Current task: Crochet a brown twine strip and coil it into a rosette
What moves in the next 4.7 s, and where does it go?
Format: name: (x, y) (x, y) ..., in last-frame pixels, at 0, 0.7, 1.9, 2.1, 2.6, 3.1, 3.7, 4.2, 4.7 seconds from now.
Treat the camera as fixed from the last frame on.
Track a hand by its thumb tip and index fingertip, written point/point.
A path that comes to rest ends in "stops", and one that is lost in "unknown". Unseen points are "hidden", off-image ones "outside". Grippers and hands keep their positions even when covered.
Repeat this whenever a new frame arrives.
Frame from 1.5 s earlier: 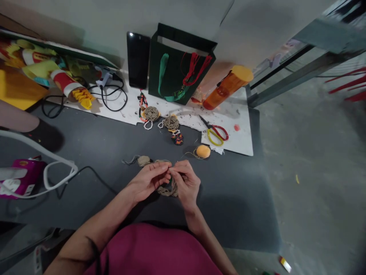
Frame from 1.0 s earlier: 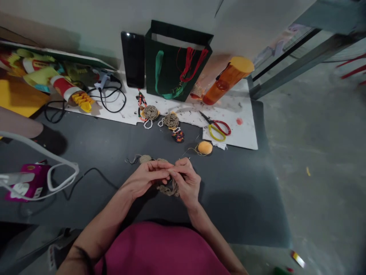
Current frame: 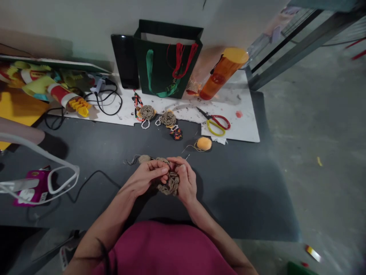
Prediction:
brown crocheted twine strip: (170, 183) (166, 178) (167, 176) (166, 175) (167, 176) (168, 177) (168, 177) (163, 176) (167, 173)
right hand: (181, 164)/(167, 161) (170, 169)/(171, 166) (169, 169)/(169, 164) (169, 168)/(171, 167) (170, 168)/(165, 168) (173, 166)/(169, 169) (173, 165)/(170, 168) (168, 167)/(168, 168) (172, 165)/(170, 163)

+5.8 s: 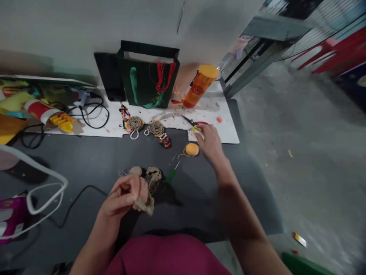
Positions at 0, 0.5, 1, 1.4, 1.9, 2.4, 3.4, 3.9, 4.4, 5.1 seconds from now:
brown crocheted twine strip: (149, 192) (135, 195) (141, 190) (130, 191) (127, 191) (130, 193) (150, 188) (155, 187) (152, 182) (151, 185)
red and yellow handled scissors: (196, 125) (193, 128) (203, 123) (190, 181) (162, 197) (158, 191) (192, 183) (197, 182) stops
left hand: (136, 194)/(132, 199) (112, 182)/(111, 187) (120, 180)/(120, 185) (109, 178)/(108, 181) (123, 181)/(119, 184) (129, 183)/(127, 185) (151, 179)/(148, 182) (158, 182)/(153, 183) (155, 175)/(151, 180) (156, 177)/(151, 180)
right hand: (196, 135)/(193, 130) (198, 131)/(195, 122) (205, 127)/(200, 119) (195, 181)/(176, 180) (149, 191)/(139, 203) (145, 188)/(141, 198) (190, 182)/(184, 172) (157, 175)/(159, 181) (157, 178)/(155, 181) (157, 182)/(154, 183)

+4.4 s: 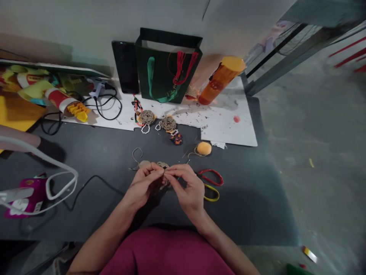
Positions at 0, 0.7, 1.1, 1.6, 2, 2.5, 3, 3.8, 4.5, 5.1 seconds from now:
brown crocheted twine strip: (162, 177) (161, 180) (163, 180) (164, 179) (166, 180) (170, 182) (171, 185) (169, 184) (169, 179) (166, 178)
left hand: (166, 170)/(161, 175) (167, 173)/(161, 175) (167, 174)/(162, 176) (169, 176)/(163, 178) (169, 176)/(161, 178) (164, 176)/(165, 179) (165, 182)/(170, 183) (163, 178)/(166, 179) (164, 171)/(162, 173) (164, 171)/(163, 174)
right hand: (168, 173)/(166, 176) (168, 177)/(165, 179) (168, 178)/(167, 179) (169, 181)/(166, 184) (168, 181)/(172, 176) (172, 171)/(170, 169) (170, 176)/(168, 179) (166, 176)/(167, 179) (174, 170)/(173, 173) (180, 166)/(178, 168)

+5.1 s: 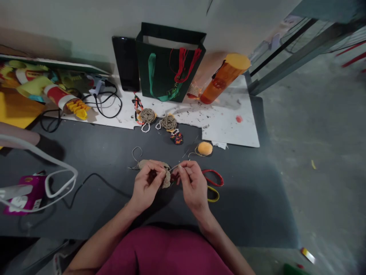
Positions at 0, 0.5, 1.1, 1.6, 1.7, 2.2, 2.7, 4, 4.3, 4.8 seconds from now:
left hand: (163, 171)/(163, 175) (164, 170)/(163, 173) (173, 175)/(168, 171) (172, 174)/(167, 172) (172, 173)/(166, 173) (172, 174)/(165, 175) (175, 178)/(168, 175) (169, 170)/(164, 172) stops
right hand: (180, 167)/(178, 168) (169, 174)/(171, 168) (173, 172)/(172, 170) (173, 171)/(172, 170) (172, 172)/(172, 170) (171, 176)/(169, 172) (173, 171)/(171, 173) (169, 172)/(170, 174) (169, 173)/(170, 173) (171, 169)/(170, 173)

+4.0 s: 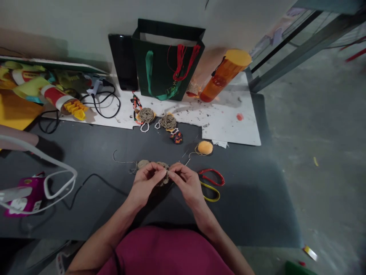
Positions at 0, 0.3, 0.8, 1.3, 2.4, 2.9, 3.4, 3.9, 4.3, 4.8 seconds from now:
brown crocheted twine strip: (164, 178) (165, 180) (166, 179) (170, 178) (167, 178) (169, 182) (167, 183) (167, 187) (170, 188) (171, 186)
left hand: (168, 171)/(163, 173) (168, 171)/(164, 172) (168, 169)/(165, 174) (171, 173)/(170, 176) (167, 169)/(163, 174) (168, 171)/(165, 177) (167, 172)/(163, 179) (168, 178)/(164, 183) (172, 182)/(165, 183) (170, 177)/(165, 179)
right hand: (169, 173)/(170, 175) (168, 173)/(170, 173) (170, 169)/(170, 173) (175, 168)/(174, 172) (173, 169)/(172, 173) (173, 169)/(172, 173) (171, 175)/(169, 177) (166, 178)/(167, 176) (166, 177)/(172, 179) (168, 172)/(171, 177)

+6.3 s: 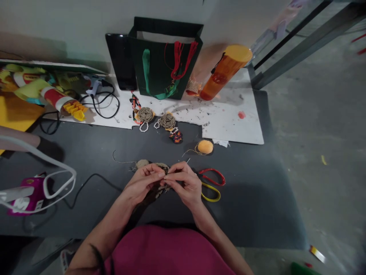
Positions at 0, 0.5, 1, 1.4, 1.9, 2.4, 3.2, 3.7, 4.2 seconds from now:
brown crocheted twine strip: (164, 186) (166, 182) (166, 184) (168, 183) (167, 182) (167, 184) (168, 181) stops
left hand: (166, 174)/(161, 176) (167, 174)/(161, 175) (169, 174)/(163, 174) (165, 173)/(165, 172) (165, 172)/(160, 168) (168, 172)/(165, 169) (169, 172)/(164, 174) stops
right hand: (166, 179)/(164, 178) (169, 176)/(168, 170) (166, 176)/(169, 176) (167, 174)/(170, 175) (168, 173)/(169, 174) (169, 172)/(168, 173) (169, 171)/(165, 169) (168, 173)/(169, 175) (169, 174)/(170, 175)

